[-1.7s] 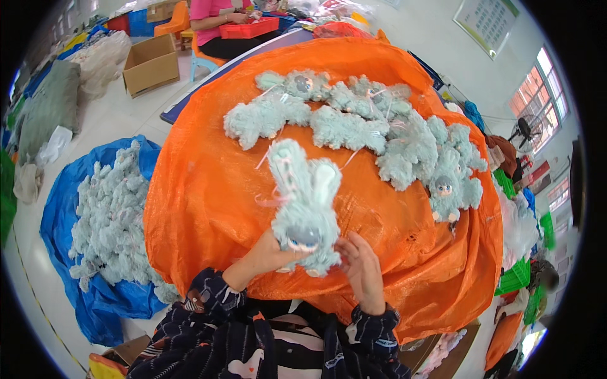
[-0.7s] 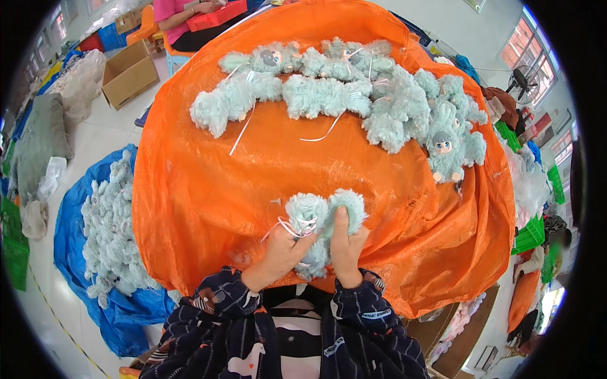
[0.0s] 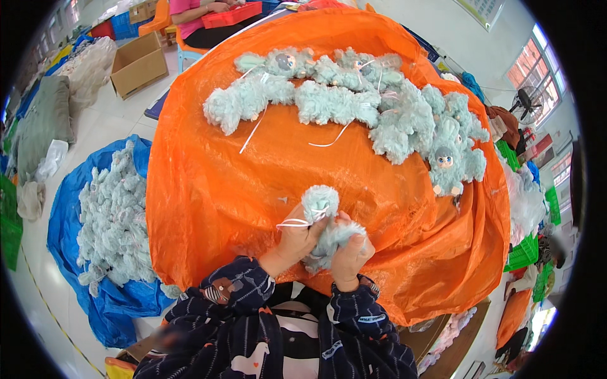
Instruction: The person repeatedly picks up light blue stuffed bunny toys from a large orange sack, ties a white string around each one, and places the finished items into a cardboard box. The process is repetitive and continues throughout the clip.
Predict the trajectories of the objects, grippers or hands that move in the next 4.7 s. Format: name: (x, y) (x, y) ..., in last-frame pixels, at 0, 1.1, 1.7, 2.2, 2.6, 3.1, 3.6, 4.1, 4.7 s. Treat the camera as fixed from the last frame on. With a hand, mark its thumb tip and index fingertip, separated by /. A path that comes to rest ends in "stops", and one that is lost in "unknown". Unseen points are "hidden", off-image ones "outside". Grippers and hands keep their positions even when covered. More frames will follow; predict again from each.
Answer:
light blue plush bunny: (327, 232) (325, 217) (321, 226) (295, 183) (303, 183) (276, 182) (138, 174) hidden hidden
light blue plush bunny: (245, 99) (245, 99) (245, 99) (245, 99) (245, 99) (245, 99) (245, 99) (250, 97) (311, 206)
left hand: (325, 216)/(323, 204) (299, 274)/(310, 241) (308, 270)/(314, 249) (297, 217)/(299, 202) (301, 223)/(302, 207) (289, 226)/(287, 207) (207, 221)/(197, 185) (232, 124)/(219, 93) (304, 248)/(306, 220)
right hand: (355, 232)/(343, 218) (311, 254)/(334, 214) (303, 257)/(325, 230) (320, 237)/(328, 217) (339, 218)/(331, 217) (302, 239)/(309, 230) (278, 231)/(269, 216) (292, 233)/(284, 232) (328, 224)/(325, 204)

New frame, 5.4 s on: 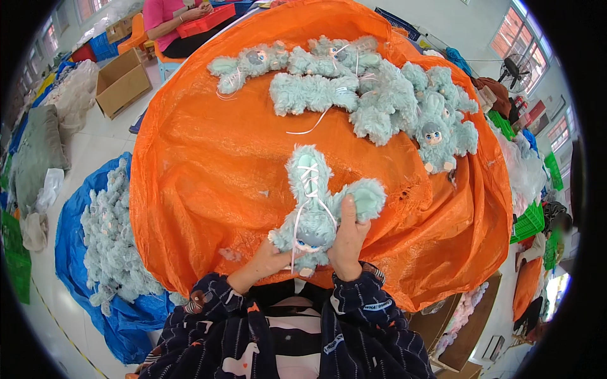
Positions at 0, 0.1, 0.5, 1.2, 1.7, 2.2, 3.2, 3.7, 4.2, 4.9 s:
light blue plush bunny: (313, 216) (314, 216) (312, 222) (315, 213) (300, 189) (302, 183) (295, 176) (267, 171) (261, 171) (276, 162)
left hand: (307, 250)/(308, 229) (308, 246)/(308, 224) (296, 253)/(299, 232) (298, 243)/(298, 221) (300, 237)/(295, 204) (287, 245)/(287, 205) (296, 230)/(290, 196) (277, 222)/(278, 200) (283, 227)/(288, 205) (285, 214)/(290, 200)
right hand: (349, 198)/(341, 200) (355, 198)/(344, 199) (327, 210)/(322, 201) (365, 200)/(344, 193) (324, 228)/(322, 213) (310, 229)/(309, 220) (323, 214)/(321, 198) (293, 236)/(295, 216) (306, 218)/(298, 219) (316, 217)/(306, 217)

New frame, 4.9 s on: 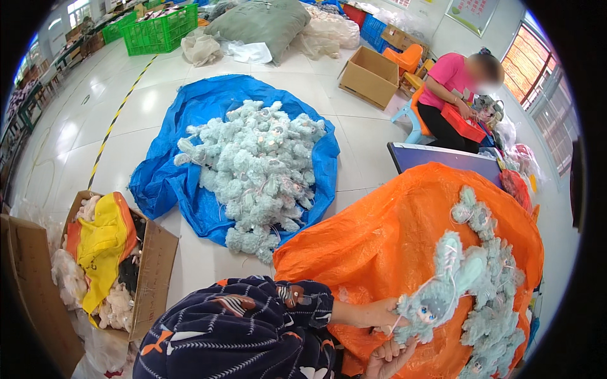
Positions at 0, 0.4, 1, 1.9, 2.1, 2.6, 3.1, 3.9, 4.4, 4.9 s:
light blue plush bunny: (436, 294) (438, 305) (432, 309) (417, 299) (407, 297) (409, 301) (416, 307) (381, 320) (407, 328) (406, 328)
left hand: (407, 323)/(413, 318) (409, 337)/(420, 326) (401, 343)/(412, 335) (397, 325)/(413, 296) (408, 298)/(411, 289) (403, 315)/(416, 292) (403, 323)/(418, 298) (381, 310)/(383, 320) (408, 319)/(414, 325) (406, 319)/(410, 325)
right hand: (414, 342)/(408, 335) (416, 342)/(413, 335) (407, 344)/(401, 339) (391, 335)/(387, 331) (387, 336)/(393, 325) (392, 339)/(414, 340) (411, 335)/(423, 330) (429, 366)/(424, 367) outside outside

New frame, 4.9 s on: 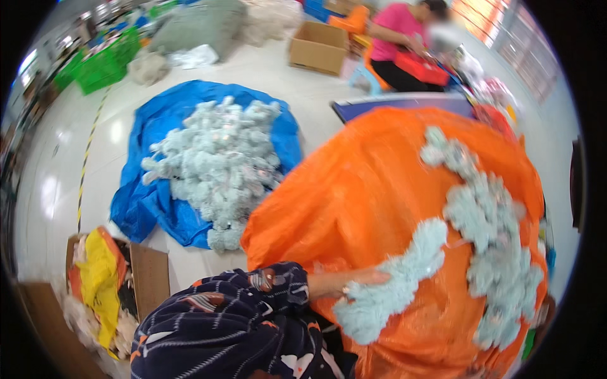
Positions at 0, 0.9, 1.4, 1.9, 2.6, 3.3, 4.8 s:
light blue plush bunny: (391, 284) (384, 294) (392, 300) (390, 300) (380, 293) hidden hidden
light blue plush bunny: (503, 255) (503, 255) (503, 255) (503, 255) (503, 255) (503, 255) (405, 299)
dark metal thread snips: hidden (420, 314) (415, 313) (412, 316) (407, 308) (475, 313) (463, 310)
left hand: (384, 276)/(397, 279) (388, 285)/(391, 288) (396, 304)/(406, 301) (395, 300)/(407, 297) (381, 288)/(390, 287) (191, 133)/(212, 112) (369, 321)/(384, 303)
right hand: (471, 348)/(475, 344) (400, 313)/(408, 302) (415, 313)/(417, 303) (413, 308)/(421, 300) (392, 310)/(408, 302) (468, 312)/(469, 315) (426, 296)/(421, 289)

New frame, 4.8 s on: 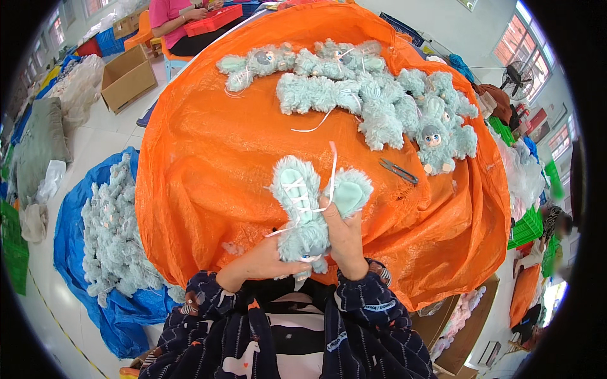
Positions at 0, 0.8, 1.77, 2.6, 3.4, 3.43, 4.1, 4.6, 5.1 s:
light blue plush bunny: (311, 216) (280, 213) (308, 192) (275, 183) (68, 152) (62, 155) hidden hidden hidden
light blue plush bunny: (381, 116) (381, 116) (381, 116) (381, 116) (381, 116) (381, 116) (357, 142) (308, 206) (304, 232)
left hand: (305, 259)/(308, 231) (280, 202)/(285, 189) (300, 236)/(302, 216) (283, 229)/(289, 210) (96, 196)/(104, 168) (102, 195)/(109, 168) (262, 200)/(274, 187) (303, 230)/(299, 202) (303, 242)/(309, 226)
right hand: (325, 199)/(317, 196) (286, 252)/(304, 208) (306, 240)/(330, 199) (306, 238)/(308, 225) (390, 145)/(402, 134) (391, 145)/(403, 134) (362, 173)/(365, 151) (290, 264)/(281, 253) (315, 221)/(309, 217)

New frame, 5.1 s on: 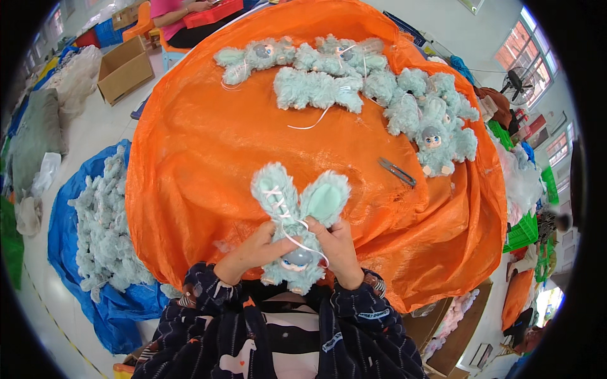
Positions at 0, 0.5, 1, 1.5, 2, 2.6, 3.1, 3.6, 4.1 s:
light blue plush bunny: (298, 232) (300, 233) (311, 220) (290, 184) (300, 189) (283, 182) (257, 192) (268, 200) (251, 206)
left hand: (297, 243)/(303, 226) (290, 259)/(298, 228) (302, 250)/(306, 233) (289, 223)/(290, 208) (295, 231)/(295, 215) (289, 240)/(297, 212) (262, 205)/(265, 186) (283, 224)/(279, 199) (227, 199)/(246, 189)
right hand: (309, 222)/(303, 216) (321, 215)/(314, 212) (345, 211)/(336, 212) (320, 229)/(324, 216) (337, 214)/(324, 215) (325, 227)/(323, 228) (288, 256)/(287, 237) (286, 252)/(303, 222) (279, 257)/(293, 217)

